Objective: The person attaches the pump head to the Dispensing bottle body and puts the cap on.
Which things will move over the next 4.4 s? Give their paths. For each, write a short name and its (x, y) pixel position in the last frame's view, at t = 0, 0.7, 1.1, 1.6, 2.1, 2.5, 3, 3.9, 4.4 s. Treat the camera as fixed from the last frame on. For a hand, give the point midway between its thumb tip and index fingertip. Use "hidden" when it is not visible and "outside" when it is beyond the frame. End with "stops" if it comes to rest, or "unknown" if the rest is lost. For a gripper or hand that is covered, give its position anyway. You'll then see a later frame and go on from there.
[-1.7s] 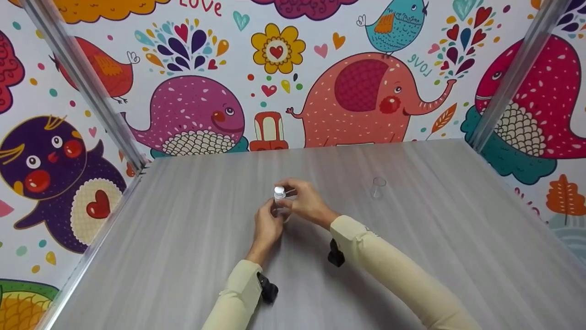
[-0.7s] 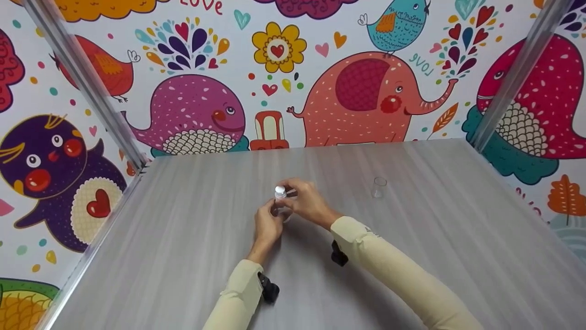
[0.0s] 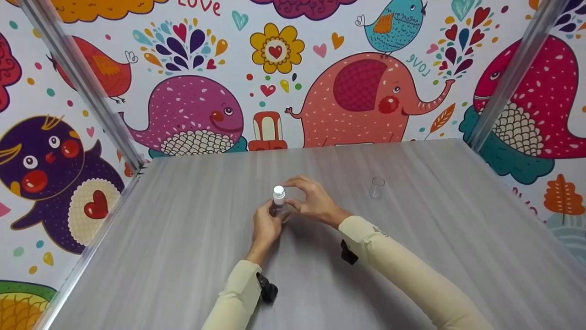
right hand: (284, 199) (305, 199) (316, 200) (330, 197) (342, 193) (350, 193) (358, 193) (370, 186) (372, 188)

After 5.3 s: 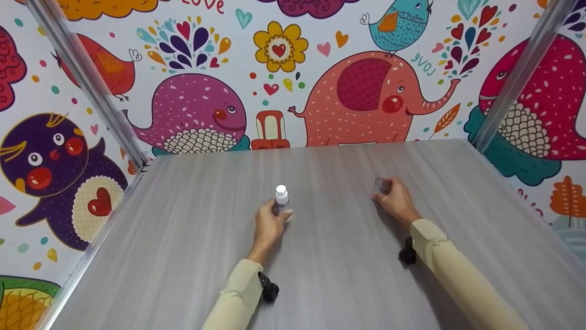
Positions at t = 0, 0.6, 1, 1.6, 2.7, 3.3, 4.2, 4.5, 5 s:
clear plastic cap: (381, 186) (379, 186) (375, 182) (372, 178) (366, 178) (361, 180) (349, 181) (344, 182) (336, 182)
right hand: (378, 192) (378, 191) (374, 189) (372, 184) (367, 186) (359, 186) (347, 187) (342, 189) (332, 186)

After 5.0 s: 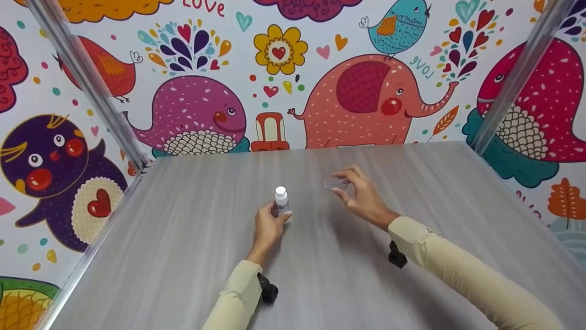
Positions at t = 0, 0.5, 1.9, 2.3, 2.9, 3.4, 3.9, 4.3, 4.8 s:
clear plastic cap: (335, 183) (329, 184) (301, 182) (291, 181) (286, 184) (283, 188) (282, 192) stops
right hand: (332, 188) (325, 188) (300, 185) (292, 183) (284, 184) (279, 185) (278, 190) (277, 194) (276, 196)

